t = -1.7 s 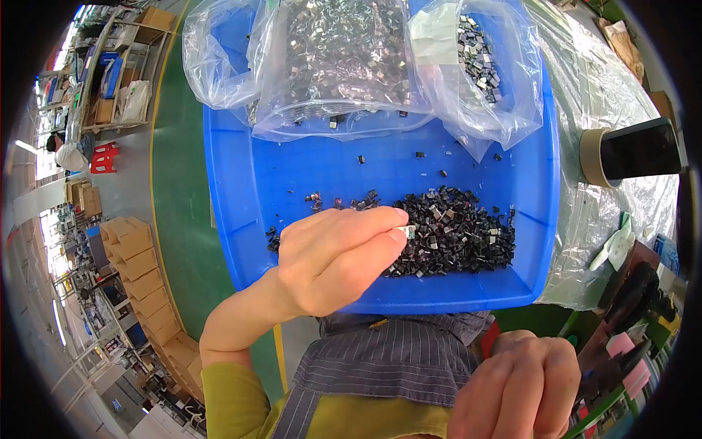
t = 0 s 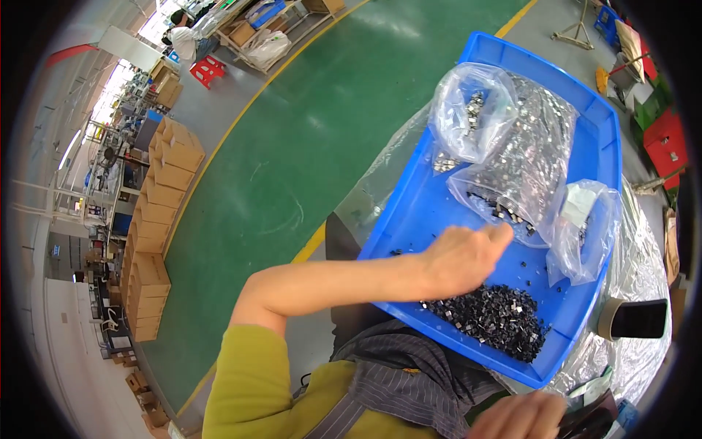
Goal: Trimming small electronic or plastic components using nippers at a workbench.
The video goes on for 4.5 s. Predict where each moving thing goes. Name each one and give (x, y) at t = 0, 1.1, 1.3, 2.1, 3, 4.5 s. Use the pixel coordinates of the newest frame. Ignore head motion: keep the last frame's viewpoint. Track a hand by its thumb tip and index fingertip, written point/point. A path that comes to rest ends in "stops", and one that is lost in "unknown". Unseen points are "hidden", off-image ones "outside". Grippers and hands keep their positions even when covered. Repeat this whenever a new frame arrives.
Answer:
blue-black handled nippers: hidden (513, 310) (515, 313) (517, 313) (526, 313) (496, 323)
small black and metal component: hidden (513, 284) (513, 291) (516, 289) hidden (502, 299)
left hand: (489, 248)/(494, 233) (500, 290)/(523, 267) (501, 295)/(525, 272) (502, 292)/(529, 274) (513, 298)/(526, 294) (494, 296)/(504, 286)
right hand: outside (498, 322)/(512, 294) (497, 324)/(508, 295) (496, 322)/(509, 303) (506, 314)/(514, 298) (483, 337)/(487, 321)

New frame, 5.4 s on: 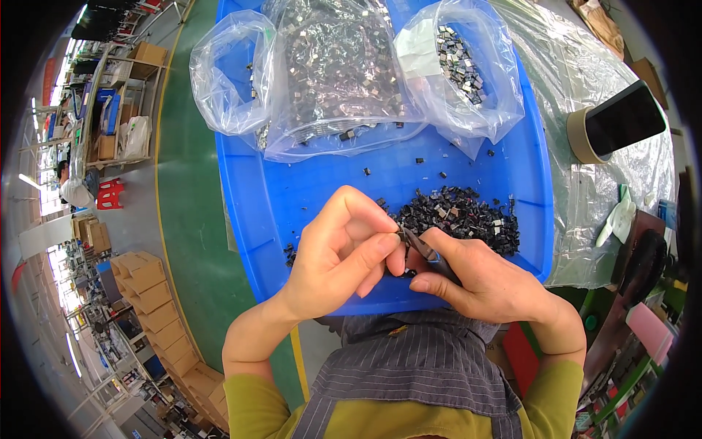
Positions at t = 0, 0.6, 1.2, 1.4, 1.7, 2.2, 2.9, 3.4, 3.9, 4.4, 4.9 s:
blue-black handled nippers: (429, 254) (431, 256) (424, 266) (428, 253) (428, 255) (432, 240) (427, 234) (427, 235) (429, 249) (430, 261) (429, 261)
small black and metal component: (399, 234) (401, 241) (392, 249) (395, 246) (401, 239) (390, 238) (385, 228) (389, 233) (394, 233) (398, 245) (396, 249)
left hand: (388, 237)/(385, 224) (392, 242)/(393, 229) (391, 253)/(389, 236) (392, 239)/(389, 219) (404, 243)/(417, 204) (382, 244)/(402, 217) (381, 244)/(390, 203) (387, 247)/(391, 205) (386, 242)/(401, 204) (391, 249)/(398, 191) (387, 249)/(408, 192)
right hand: (416, 284)/(422, 259) (419, 284)/(423, 259) (421, 289)/(434, 265) (421, 280)/(435, 258) (420, 277)/(425, 254) (427, 256)/(424, 228) (444, 244)/(428, 208) (443, 245)/(428, 207) (427, 271)/(423, 246) (422, 286)/(416, 263) (419, 293)/(417, 270)

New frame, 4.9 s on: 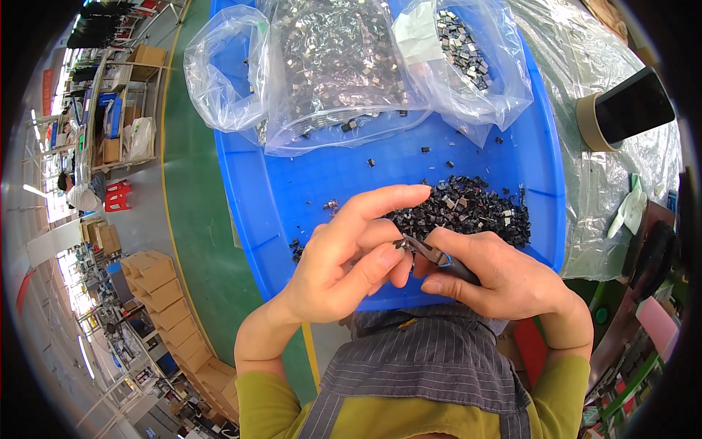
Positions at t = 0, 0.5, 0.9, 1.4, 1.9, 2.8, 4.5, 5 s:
blue-black handled nippers: (437, 256) (438, 242) (436, 255) (436, 254) (435, 257) (473, 217) (443, 244) (444, 244)
small black and metal component: (401, 244) (402, 245) (403, 246) (401, 244) (399, 247) hidden (410, 221) (413, 224)
left hand: (392, 244)/(413, 184) (396, 232)/(396, 220) (394, 253)/(400, 242) (391, 247)/(397, 238) (393, 252)/(393, 246) (418, 241)/(418, 222) (402, 235)/(398, 229) (408, 240)/(404, 231)
right hand: (427, 289)/(425, 264) (425, 277)/(427, 252) (431, 287)/(422, 258) (431, 286)/(426, 255) (431, 287)/(427, 258) (450, 251)/(455, 234) (449, 259)/(441, 221) (449, 259)/(441, 221)

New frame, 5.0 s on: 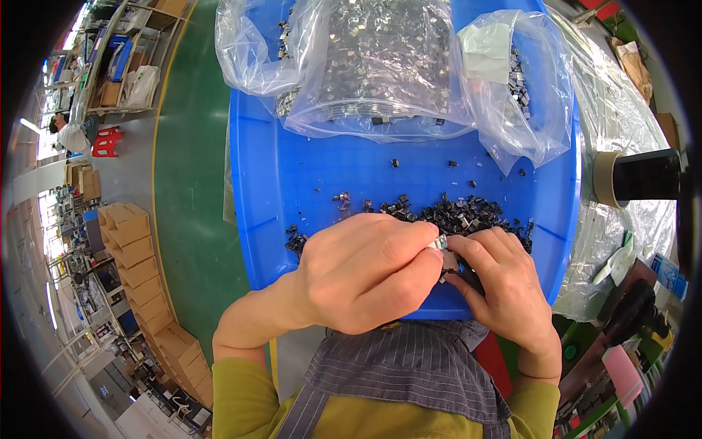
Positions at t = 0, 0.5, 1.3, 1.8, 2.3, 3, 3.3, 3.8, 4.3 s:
blue-black handled nippers: (451, 262) (458, 254) (440, 269) (454, 249) (467, 245) (468, 232) (477, 242) stops
small black and metal component: (440, 243) (426, 230) hidden hidden hidden hidden hidden hidden hidden
small black and metal component: hidden hidden hidden hidden hidden (439, 218) (450, 232) (453, 230) (455, 229)
left hand: (427, 256)/(434, 250) (407, 232)/(415, 229) (426, 126)/(424, 113) (431, 130)/(430, 114) (413, 165)/(412, 143) (424, 230)/(438, 191) (436, 239)/(454, 194) (437, 238)/(458, 195) (438, 234)/(463, 193)
right hand: (452, 277)/(454, 240) (462, 272)/(462, 236) (462, 281)/(452, 250) (456, 271)/(454, 243) (466, 260)/(466, 237) (453, 252)/(454, 213) (448, 258)/(452, 218) stops

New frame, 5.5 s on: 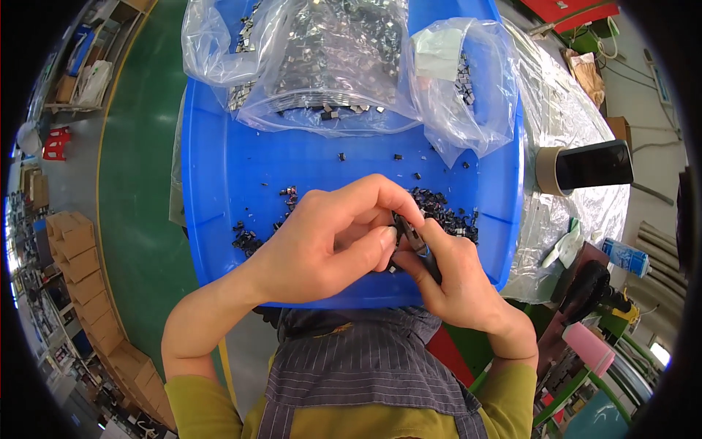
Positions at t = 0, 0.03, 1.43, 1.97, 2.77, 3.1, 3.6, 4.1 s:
blue-black handled nippers: (418, 244) (419, 245) (407, 245) (405, 248) (410, 252) (409, 250) (412, 225) (406, 230)
small black and metal component: (396, 226) (398, 228) (391, 222) (392, 225) (391, 229) (393, 231) (383, 221) (381, 221)
left hand: (387, 230)/(413, 213) (388, 233)/(413, 215) (379, 226)/(378, 207) (380, 231)/(386, 217) (374, 229)/(386, 213) (388, 225)/(402, 185) (383, 229)/(388, 201) (378, 235)/(388, 194)
right hand: (400, 258)/(408, 238) (400, 260)/(408, 240) (398, 272)/(393, 243) (395, 277)/(394, 248) (399, 280)/(403, 262) (400, 274)/(404, 249) (412, 246)/(417, 217) (420, 248)/(417, 203)

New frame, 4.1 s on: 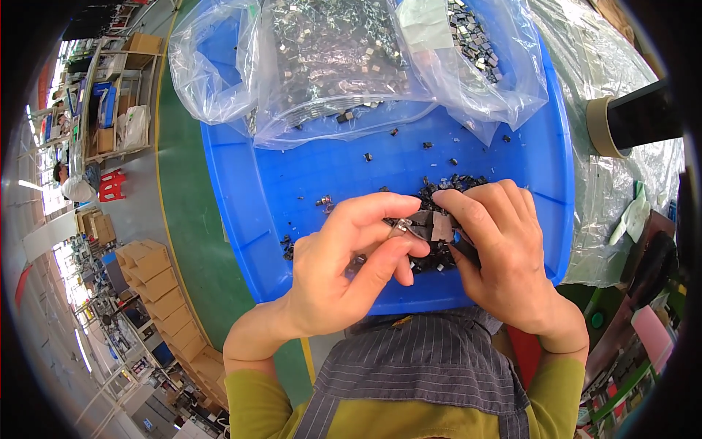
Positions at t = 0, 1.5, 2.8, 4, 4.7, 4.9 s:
blue-black handled nippers: (441, 227) (440, 234) (436, 234) (435, 233) (434, 244) (437, 239)
small black and metal component: (400, 226) (401, 232) (396, 233) (400, 235) (397, 241) (402, 235)
left hand: (399, 241)/(403, 196) (405, 248)/(406, 207) (396, 242)/(403, 207) (400, 245)/(408, 207) (397, 249)/(409, 214) (395, 244)/(409, 207)
right hand: (462, 243)/(444, 196) (451, 252)/(442, 214) (457, 242)/(443, 207) (453, 250)/(444, 211) (450, 262)/(447, 241) (449, 259)/(443, 226)

